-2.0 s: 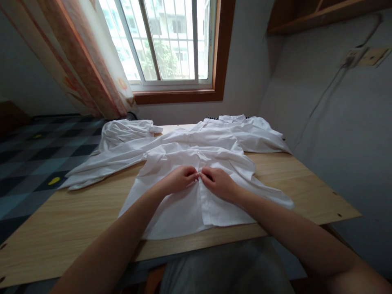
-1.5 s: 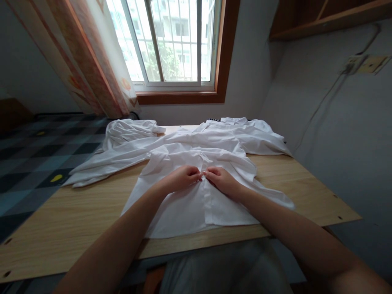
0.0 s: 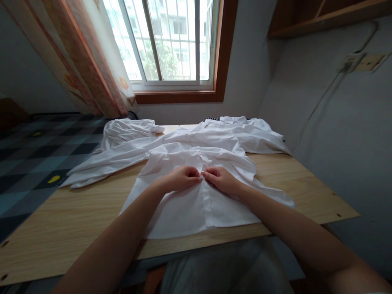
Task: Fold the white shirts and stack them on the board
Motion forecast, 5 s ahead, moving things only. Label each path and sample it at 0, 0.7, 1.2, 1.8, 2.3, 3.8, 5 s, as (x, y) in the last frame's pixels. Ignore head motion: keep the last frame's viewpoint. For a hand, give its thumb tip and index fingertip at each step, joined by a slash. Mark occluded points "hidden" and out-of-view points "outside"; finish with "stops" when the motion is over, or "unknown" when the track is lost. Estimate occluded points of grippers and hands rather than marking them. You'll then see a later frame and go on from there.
white long-sleeved button-up shirt: (203, 181) (202, 180) (203, 197) (203, 195) (203, 195) (204, 196) (204, 198)
left hand: (204, 179)/(196, 184) (187, 174)/(187, 165) (182, 232)/(186, 213) (178, 179)/(178, 167) (157, 205)/(158, 187) (168, 190)/(167, 176) (198, 168)/(195, 157)
right hand: (201, 174)/(210, 183) (222, 168)/(218, 165) (246, 215)/(236, 207) (219, 178)/(217, 166) (239, 181)/(235, 170) (237, 171)/(235, 162) (203, 161)/(203, 152)

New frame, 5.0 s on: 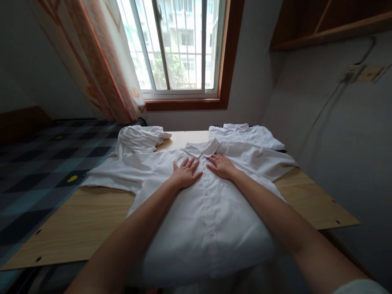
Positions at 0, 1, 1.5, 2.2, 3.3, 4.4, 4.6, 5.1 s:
left hand: (202, 172)/(200, 161) (187, 157)/(184, 150) (182, 157)/(179, 151) (179, 156)/(177, 151) (179, 155)/(177, 151) (116, 177)/(107, 190) (117, 178)/(110, 186) (91, 174)/(97, 164)
right hand: (207, 165)/(207, 157) (216, 152)/(220, 146) (226, 152)/(231, 145) (248, 153)/(249, 146) (223, 161)/(221, 157) stops

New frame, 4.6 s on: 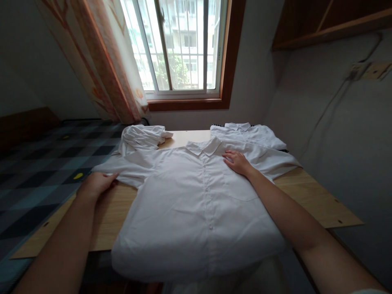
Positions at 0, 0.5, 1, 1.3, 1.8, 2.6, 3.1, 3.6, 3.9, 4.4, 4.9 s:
left hand: (120, 174)/(113, 182) (96, 170)/(101, 161) (153, 160)/(151, 162) (185, 193)/(196, 189) (194, 160)/(196, 161) (173, 167)/(176, 165) (168, 153)/(168, 155) (166, 151)/(164, 153) (163, 147)/(161, 150) (210, 207)/(216, 187) (191, 177)/(192, 179)
right hand: (225, 160)/(223, 156) (225, 160)/(222, 156) (225, 160)/(222, 156) (224, 160)/(222, 156) (225, 160)/(222, 156) (225, 160)/(222, 157) (227, 157)/(228, 162) (242, 186)/(252, 191) (245, 183)/(256, 192) (231, 163)/(229, 172) (266, 150)/(266, 144)

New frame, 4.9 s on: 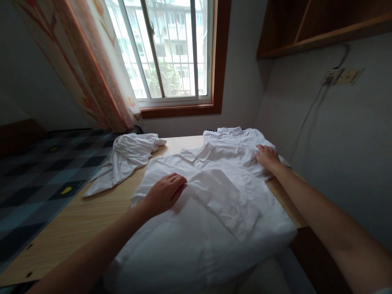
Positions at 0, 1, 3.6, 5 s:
white long-sleeved button-up shirt: (202, 209) (205, 208) (222, 214) (206, 214)
left hand: (185, 185)/(186, 187) (174, 178)/(174, 183) (174, 168)/(176, 169) (65, 147)/(61, 142)
right hand: (258, 153)/(257, 147) (261, 140)/(260, 150) (251, 133)/(232, 130) unknown

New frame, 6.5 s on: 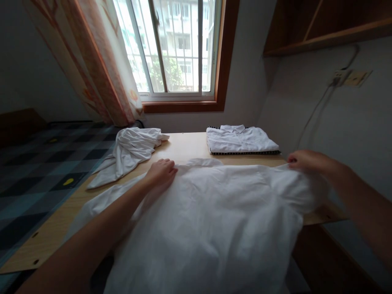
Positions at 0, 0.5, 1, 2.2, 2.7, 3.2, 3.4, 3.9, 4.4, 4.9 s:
white long-sleeved button-up shirt: (208, 225) (206, 208) (201, 217) (205, 214) stops
left hand: (177, 169)/(172, 172) (164, 159)/(163, 157) (186, 176)/(187, 168) (186, 170)/(177, 162) unknown
right hand: (289, 164)/(290, 165) (275, 156)/(276, 157) (224, 170)/(221, 161) (274, 156)/(270, 152) (273, 174)/(272, 171) (315, 137)/(321, 136) (334, 123)/(345, 110) (223, 166)/(223, 160) (221, 170)/(222, 161) (234, 166)/(235, 159)

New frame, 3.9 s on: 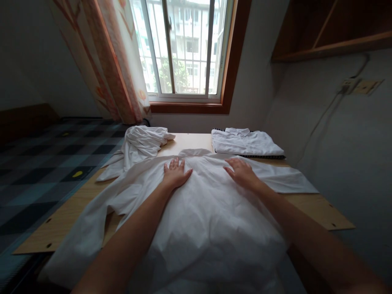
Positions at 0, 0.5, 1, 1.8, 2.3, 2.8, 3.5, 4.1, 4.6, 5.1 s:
left hand: (191, 169)/(183, 161) (192, 173)/(187, 163) (177, 170)/(174, 162) (186, 168)/(182, 160) stops
right hand: (228, 166)/(227, 160) (225, 170)/(226, 162) (238, 168)/(239, 161) (251, 167)/(251, 162) (252, 167)/(251, 162) (211, 181)/(211, 174) (209, 250)/(201, 214) (262, 233)/(254, 205) (283, 231)/(267, 210) (228, 200)/(221, 184)

